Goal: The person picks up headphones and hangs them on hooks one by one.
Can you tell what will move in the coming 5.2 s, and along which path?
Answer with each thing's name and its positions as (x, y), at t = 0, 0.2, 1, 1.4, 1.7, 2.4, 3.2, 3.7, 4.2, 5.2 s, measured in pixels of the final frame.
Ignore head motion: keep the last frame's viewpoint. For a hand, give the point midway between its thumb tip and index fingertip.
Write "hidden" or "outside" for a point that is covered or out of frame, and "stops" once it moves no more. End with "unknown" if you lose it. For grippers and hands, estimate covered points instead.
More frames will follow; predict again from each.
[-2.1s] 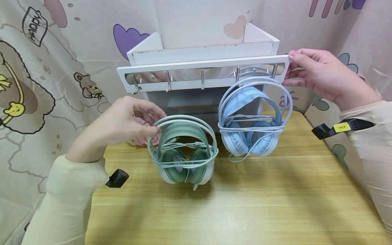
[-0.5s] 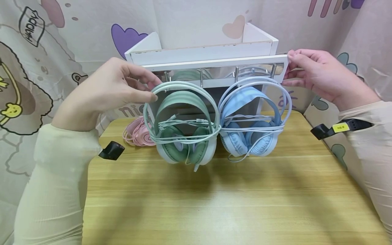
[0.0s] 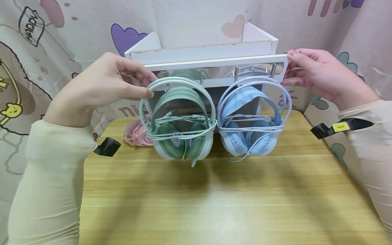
green headphones: (179, 120) (180, 120) (183, 119) (186, 117) stops
left hand: (147, 89) (151, 88) (158, 88) (159, 93) (159, 94) (154, 97) (125, 101) (113, 105) (113, 113) (113, 126)

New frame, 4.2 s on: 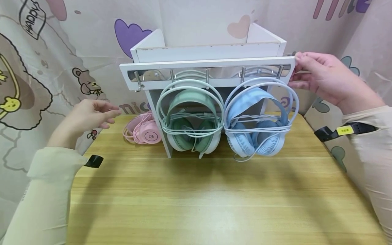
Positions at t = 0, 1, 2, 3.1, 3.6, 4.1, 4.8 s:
pink headphones: (143, 129) (143, 129) (143, 129) (142, 129) (138, 132) (134, 140) (128, 150)
left hand: (114, 110) (114, 124) (124, 137) (120, 139) (113, 141) unknown

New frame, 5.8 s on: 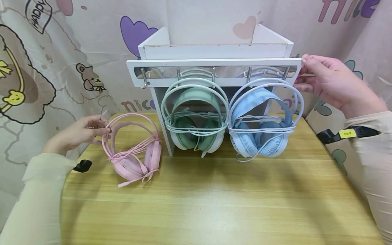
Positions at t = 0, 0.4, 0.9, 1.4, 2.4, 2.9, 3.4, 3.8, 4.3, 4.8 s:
pink headphones: (132, 149) (135, 148) (133, 144) (130, 139) (124, 125) (123, 116) (125, 118) (118, 109) (131, 118) (130, 118)
left hand: (103, 130) (107, 126) (103, 125) (97, 120) (82, 96) (79, 89) (82, 94) (76, 84) (92, 95) (92, 95)

